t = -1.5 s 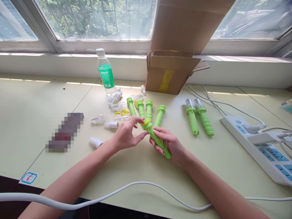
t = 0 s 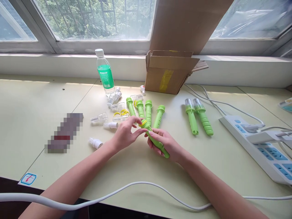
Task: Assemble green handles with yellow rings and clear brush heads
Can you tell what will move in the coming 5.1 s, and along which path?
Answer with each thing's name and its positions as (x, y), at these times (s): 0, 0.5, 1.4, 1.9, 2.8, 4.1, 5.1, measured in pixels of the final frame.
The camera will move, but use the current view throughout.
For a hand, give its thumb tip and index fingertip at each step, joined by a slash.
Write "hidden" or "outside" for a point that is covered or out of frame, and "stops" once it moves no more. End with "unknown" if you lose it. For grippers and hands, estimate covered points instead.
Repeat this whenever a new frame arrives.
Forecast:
right hand: (149, 132)/(148, 139) (149, 134)/(148, 135) (151, 130)/(147, 139) (149, 135)/(148, 133) (151, 131)/(148, 137) stops

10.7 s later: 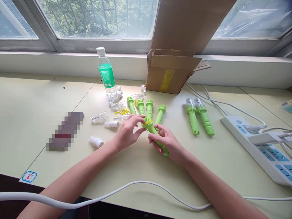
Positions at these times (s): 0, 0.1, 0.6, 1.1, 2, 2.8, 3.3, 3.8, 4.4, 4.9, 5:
right hand: (150, 134)/(150, 131) (150, 133)/(150, 132) (152, 130)/(149, 134) (152, 130)/(149, 136) (152, 130)/(149, 137) (152, 130)/(147, 133) (151, 133)/(149, 132) (148, 135)/(150, 132) (150, 132)/(149, 132) stops

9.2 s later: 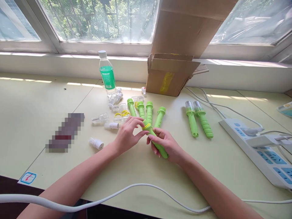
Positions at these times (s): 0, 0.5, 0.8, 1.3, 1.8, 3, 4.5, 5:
left hand: (148, 132)/(144, 129) (143, 124)/(142, 125) (144, 125)/(143, 125) (146, 127)/(145, 127) (146, 126)/(145, 126) (148, 129)/(148, 130) (149, 134)/(146, 132) (149, 132)/(144, 131)

